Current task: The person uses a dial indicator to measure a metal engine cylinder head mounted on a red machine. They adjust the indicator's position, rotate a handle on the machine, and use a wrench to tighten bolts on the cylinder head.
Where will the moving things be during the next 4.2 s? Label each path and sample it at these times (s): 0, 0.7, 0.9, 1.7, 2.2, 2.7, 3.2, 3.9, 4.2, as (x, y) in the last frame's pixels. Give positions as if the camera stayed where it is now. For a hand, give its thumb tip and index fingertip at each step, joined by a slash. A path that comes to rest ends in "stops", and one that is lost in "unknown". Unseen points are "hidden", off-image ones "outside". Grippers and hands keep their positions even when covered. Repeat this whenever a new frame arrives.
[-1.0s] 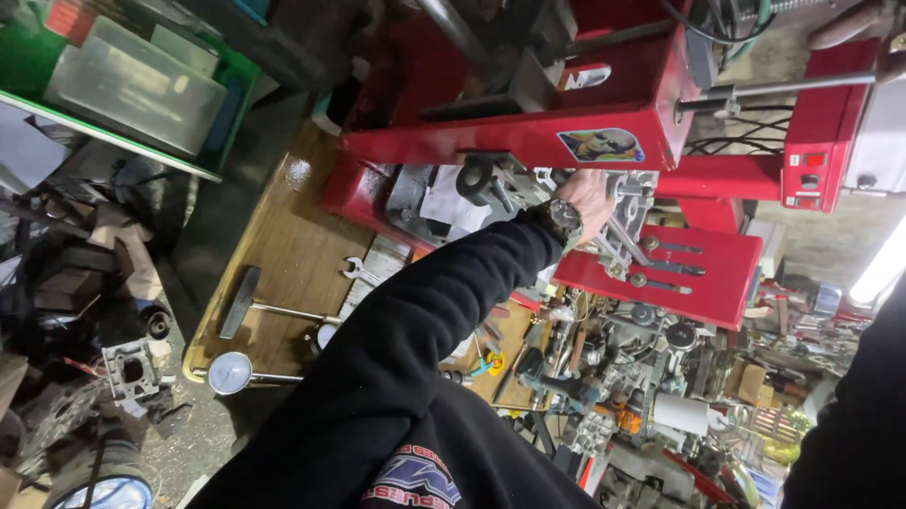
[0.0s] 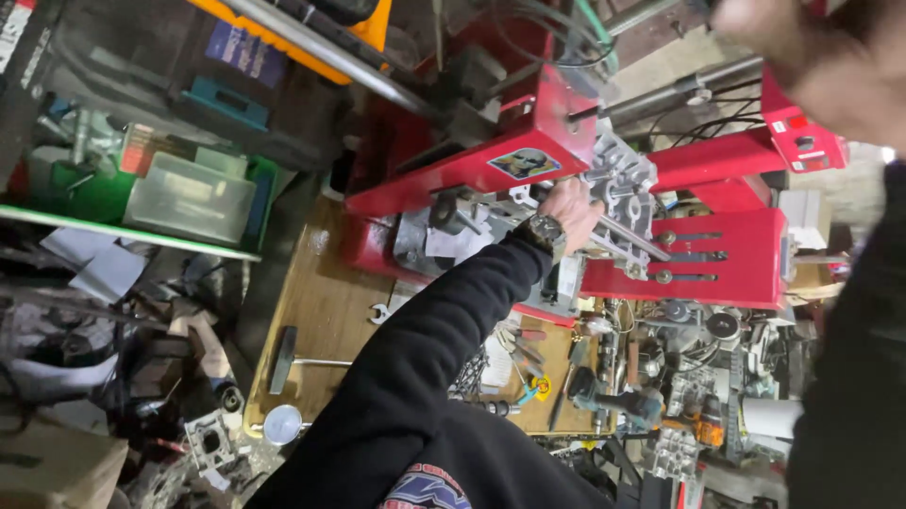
long steel bar: (602, 221) (603, 218) (602, 216) (600, 216) (603, 217) (592, 209) (564, 199) (544, 177) (537, 172)
dark knob on threaded screw: hidden outside outside outside outside (742, 3) hidden hidden hidden
left hand: (585, 217)/(585, 208) (587, 212)/(586, 205) (586, 211)/(585, 204) (584, 209)/(581, 204) (586, 213)/(584, 205) (585, 211)/(585, 204) (545, 205)/(520, 198) (506, 154)/(510, 146) (516, 158)/(522, 151)
right hand: (736, 3)/(749, 14) (696, 6)/(705, 38) outside/(703, 5) outside (713, 7)/outside (648, 161)/(734, 83) (626, 201)/(634, 185) (630, 172)/(626, 165) (625, 173)/(621, 167)

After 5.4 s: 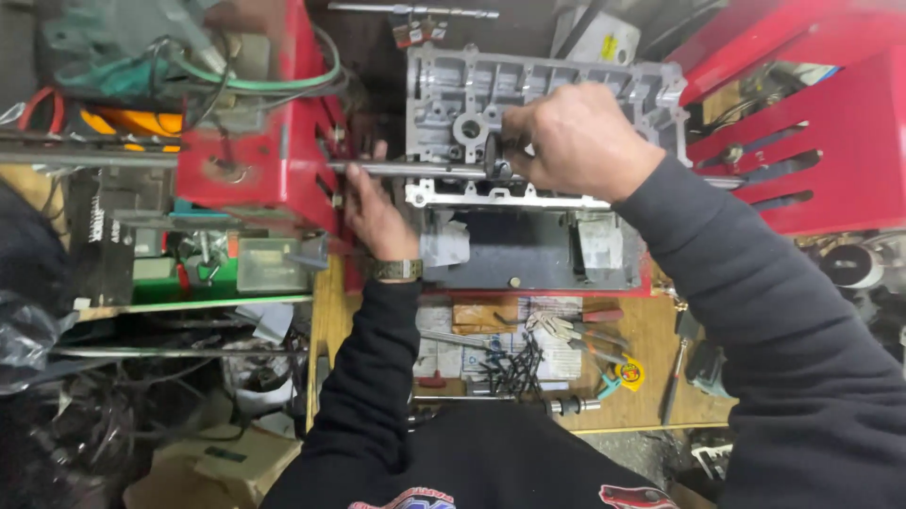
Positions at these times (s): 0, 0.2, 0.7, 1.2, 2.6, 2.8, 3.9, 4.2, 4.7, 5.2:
round dial indicator: (494, 154) (514, 150) (546, 149) (581, 161) (678, 177) (688, 173) (690, 178) (689, 178) stops
long steel bar: (425, 170) (426, 168) (445, 163) (466, 171) (512, 184) (509, 179) (505, 185) (499, 184) (491, 182) (489, 183)
left hand: (351, 169)/(375, 148) (375, 169)/(390, 152) (369, 164)/(385, 152) (359, 172)/(373, 152) (391, 180)/(400, 168) (402, 178)/(411, 169) (378, 179)/(382, 173) stops
right hand: (526, 143)/(518, 130) (545, 139)/(540, 126) (581, 148)/(577, 132) (618, 160)/(611, 143) (724, 168)/(713, 143) (732, 167)/(719, 147) (735, 175)/(734, 152) (733, 174)/(728, 160) stops

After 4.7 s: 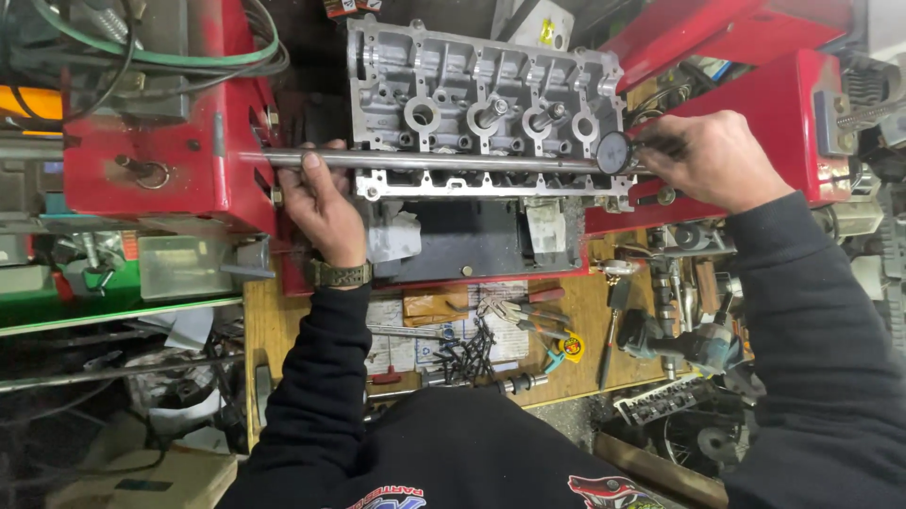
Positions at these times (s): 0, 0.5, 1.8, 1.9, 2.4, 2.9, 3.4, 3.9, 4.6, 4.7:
long steel bar: (432, 161) (430, 163) (436, 163) (433, 163) (437, 167) (440, 169) (447, 169) stops
left hand: (310, 160)/(311, 149) (310, 160)/(310, 148) (317, 161)/(319, 149) (318, 161)/(320, 150) (312, 159)/(315, 151) (310, 161)/(312, 155) (324, 164)/(323, 152) stops
right hand: (650, 154)/(650, 142) (649, 153)/(649, 141) (653, 162)/(654, 145) (651, 166)/(650, 143) (648, 186)/(653, 173) (648, 183)/(654, 174) outside outside outside outside

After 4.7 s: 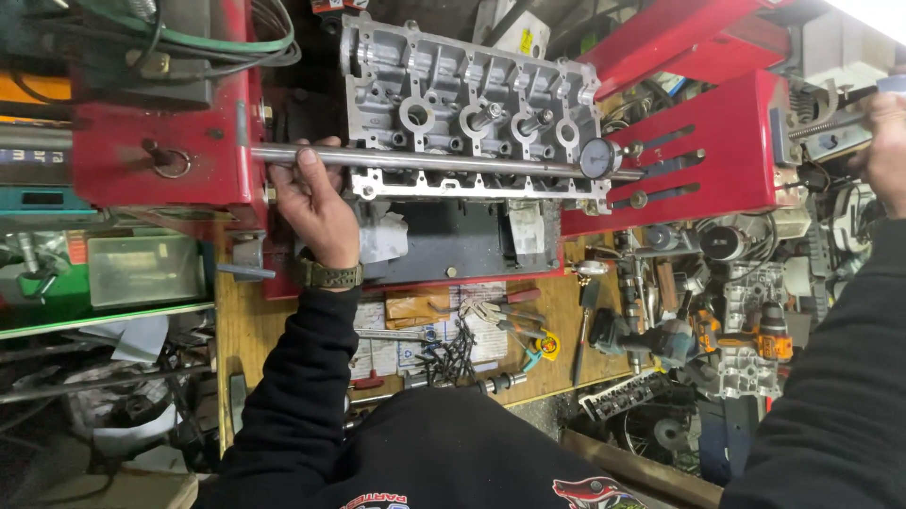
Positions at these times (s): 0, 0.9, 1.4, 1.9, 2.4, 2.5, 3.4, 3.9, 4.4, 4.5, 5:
round dial indicator: (597, 158) (597, 158) (597, 158) (597, 158) (593, 148) (591, 142) (577, 130) (574, 129) (579, 133) (576, 131) (594, 139)
left hand: (306, 157)/(304, 144) (306, 157)/(305, 145) (308, 159)/(296, 135) (311, 157)/(308, 137) (311, 154)/(310, 139) (311, 153)/(312, 140) (313, 152)/(314, 148) (313, 151)/(312, 150) (337, 157)/(323, 157) (333, 156)/(323, 156) (331, 158)/(327, 150)
right hand: (887, 92)/(868, 87) (888, 81)/(852, 95) (848, 109)/(895, 112) (619, 181)/(625, 163) (618, 181)/(622, 160) (618, 180)/(622, 161) (622, 179)/(622, 167) (627, 178)/(622, 165) (624, 187)/(627, 174) (625, 186)/(629, 175) (626, 180)/(634, 171)

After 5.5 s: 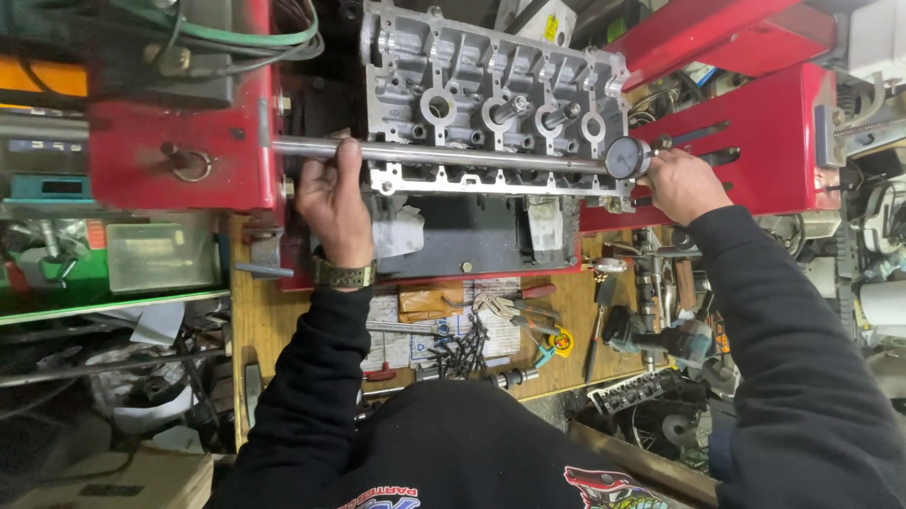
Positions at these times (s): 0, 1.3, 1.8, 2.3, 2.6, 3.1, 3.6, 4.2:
round dial indicator: (624, 158) (609, 193) (609, 195) (621, 178) (628, 162) (623, 159) (619, 161) (603, 155)
right hand: (648, 178)/(655, 176) (639, 176)/(644, 159) (639, 178)/(642, 160) (654, 179)/(654, 169) (658, 175)/(663, 169) (677, 167)/(677, 133) (656, 167)/(655, 151) (638, 161)/(642, 145)

